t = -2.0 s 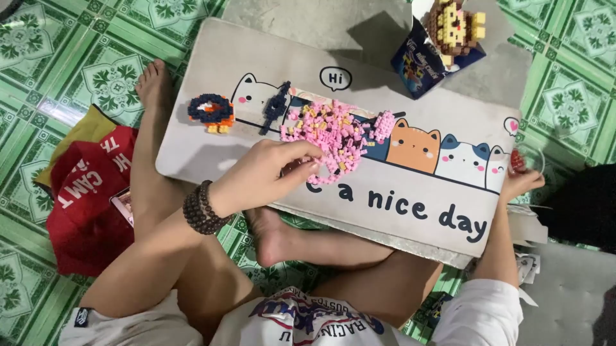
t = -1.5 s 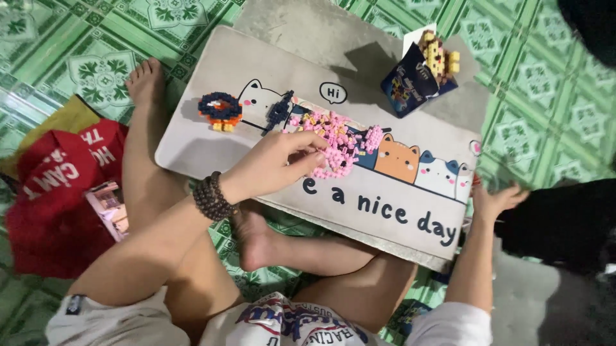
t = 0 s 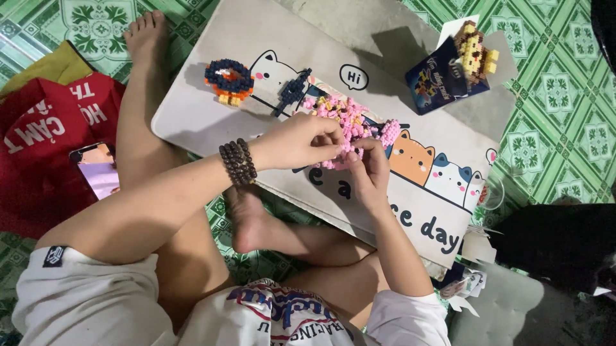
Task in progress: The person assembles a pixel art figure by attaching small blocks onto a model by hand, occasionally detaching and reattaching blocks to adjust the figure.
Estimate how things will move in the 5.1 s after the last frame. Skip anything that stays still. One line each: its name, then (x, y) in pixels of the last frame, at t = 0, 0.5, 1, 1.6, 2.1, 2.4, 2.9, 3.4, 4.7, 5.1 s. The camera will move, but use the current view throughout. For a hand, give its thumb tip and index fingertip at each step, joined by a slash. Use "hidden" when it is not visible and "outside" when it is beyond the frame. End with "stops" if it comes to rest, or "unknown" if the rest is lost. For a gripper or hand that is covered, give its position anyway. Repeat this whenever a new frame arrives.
left hand: (339, 149)/(341, 150) (340, 146)/(339, 150) (340, 145)/(342, 142) (340, 141)/(346, 143) (339, 149)/(342, 148) (345, 156)/(355, 152) (340, 139)/(346, 136) (341, 142)/(343, 141) (339, 144)/(336, 148) (336, 134)/(335, 142)
right hand: (354, 153)/(350, 148) (348, 153)/(346, 147) (355, 147)/(354, 143) (359, 147)/(355, 138) (351, 151)/(350, 148) (357, 150)/(352, 146) (353, 143)/(360, 130) (344, 146)/(347, 136) stops

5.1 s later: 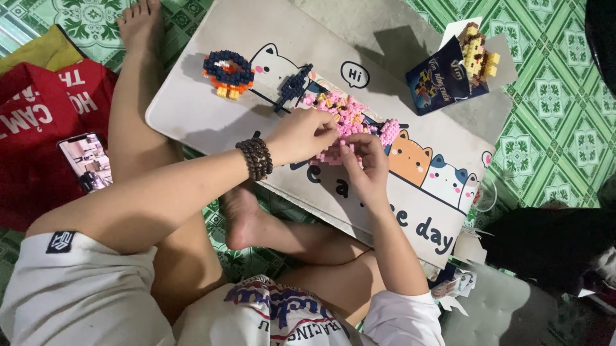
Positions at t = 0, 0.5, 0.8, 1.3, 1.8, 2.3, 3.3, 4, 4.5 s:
left hand: (336, 132)/(334, 140) (343, 133)/(342, 136) (339, 133)/(341, 134) (341, 145)/(341, 142) (346, 152)/(348, 149) (350, 130)/(353, 124) (348, 143)/(350, 141) (340, 143)/(338, 146) (341, 145)/(340, 145)
right hand: (343, 146)/(346, 139) (364, 139)/(362, 131) (353, 143)/(351, 138) (344, 148)/(340, 146) (354, 145)/(346, 142) (353, 146)/(350, 141) (360, 145)/(356, 143) (356, 145)/(348, 147) (353, 144)/(347, 145)

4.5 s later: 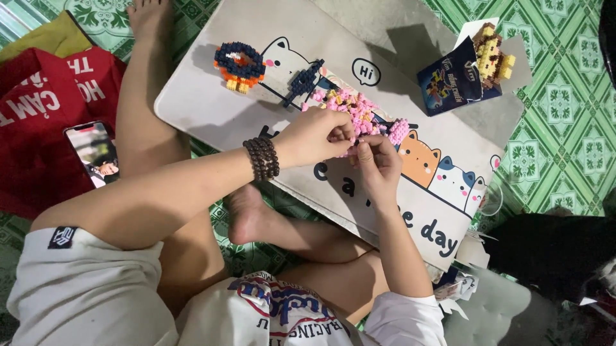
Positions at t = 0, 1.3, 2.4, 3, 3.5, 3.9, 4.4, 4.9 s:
pink block model, partly built: (350, 152) (351, 149) (345, 152) (345, 152) (345, 152) (345, 161) (345, 160) (346, 181)
left hand: (350, 143)/(349, 143) (346, 147)/(344, 147) (345, 123)/(345, 122) (351, 122)/(351, 126) (347, 139)/(343, 145) (345, 144)/(338, 149) (350, 141)/(346, 144) (356, 163)/(353, 164)
right hand: (362, 143)/(356, 144) (361, 146)/(353, 148) (365, 142)/(358, 141) (384, 137)/(382, 131) (354, 149)/(353, 146) (351, 152)/(348, 150) (350, 152)/(347, 150) (367, 145)/(361, 144)

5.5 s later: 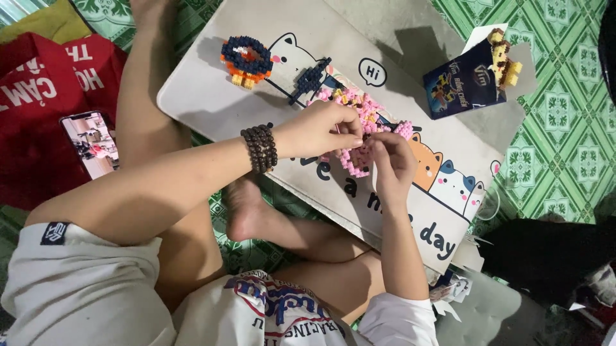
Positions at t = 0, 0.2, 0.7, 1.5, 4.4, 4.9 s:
left hand: (360, 138)/(358, 140) (361, 141)/(361, 146) (359, 146)/(359, 144) (356, 134)/(356, 131) outside (360, 137)/(362, 130)
right hand: (376, 139)/(371, 135) (351, 152)/(354, 147) (362, 152)/(363, 147) (373, 139)/(366, 137) (390, 141)/(390, 130) (419, 141)/(428, 130)

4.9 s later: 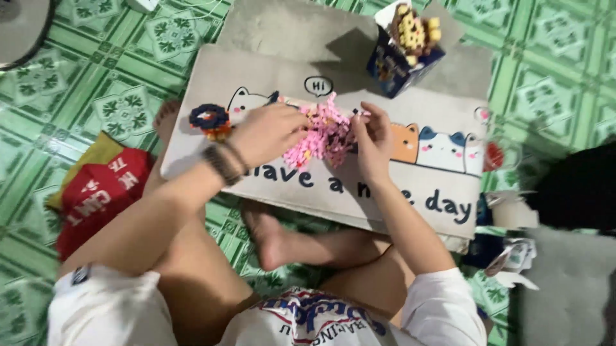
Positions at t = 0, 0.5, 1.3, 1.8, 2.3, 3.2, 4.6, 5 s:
pink block model, partly built: (333, 149) (333, 149) (333, 149) (333, 149) (323, 150) (303, 141) stops
left hand: (306, 135)/(307, 128) (310, 120)/(314, 118) (321, 138)/(326, 135) (321, 141)/(324, 139) (322, 138)/(322, 139) (310, 130)/(317, 123) (319, 141)/(314, 149) (311, 136)/(307, 138)
right hand: (358, 119)/(362, 107) (350, 123)/(357, 108) (332, 139)/(328, 136) (334, 139)/(325, 144) (333, 140)/(327, 144) (331, 137)/(327, 131) (327, 147)/(319, 149) (336, 134)/(326, 131)

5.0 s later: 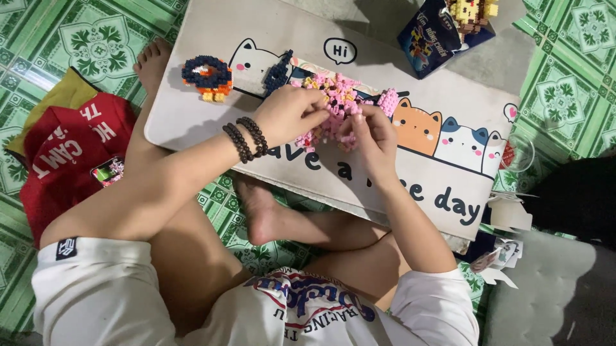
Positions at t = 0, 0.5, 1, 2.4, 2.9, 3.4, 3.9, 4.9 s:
left hand: (327, 115)/(322, 116) (338, 115)/(335, 123) (336, 117)/(336, 127) (336, 120)/(337, 125) (337, 113)/(334, 119) (337, 116)/(330, 117) (341, 114)/(332, 117) (338, 121)/(335, 132)
right hand: (357, 117)/(346, 112) (345, 123)/(343, 108) (336, 128)/(335, 125) (354, 114)/(358, 106) (341, 124)/(348, 111) (342, 123)/(350, 113) (343, 123)/(349, 114) (350, 128)/(355, 120)

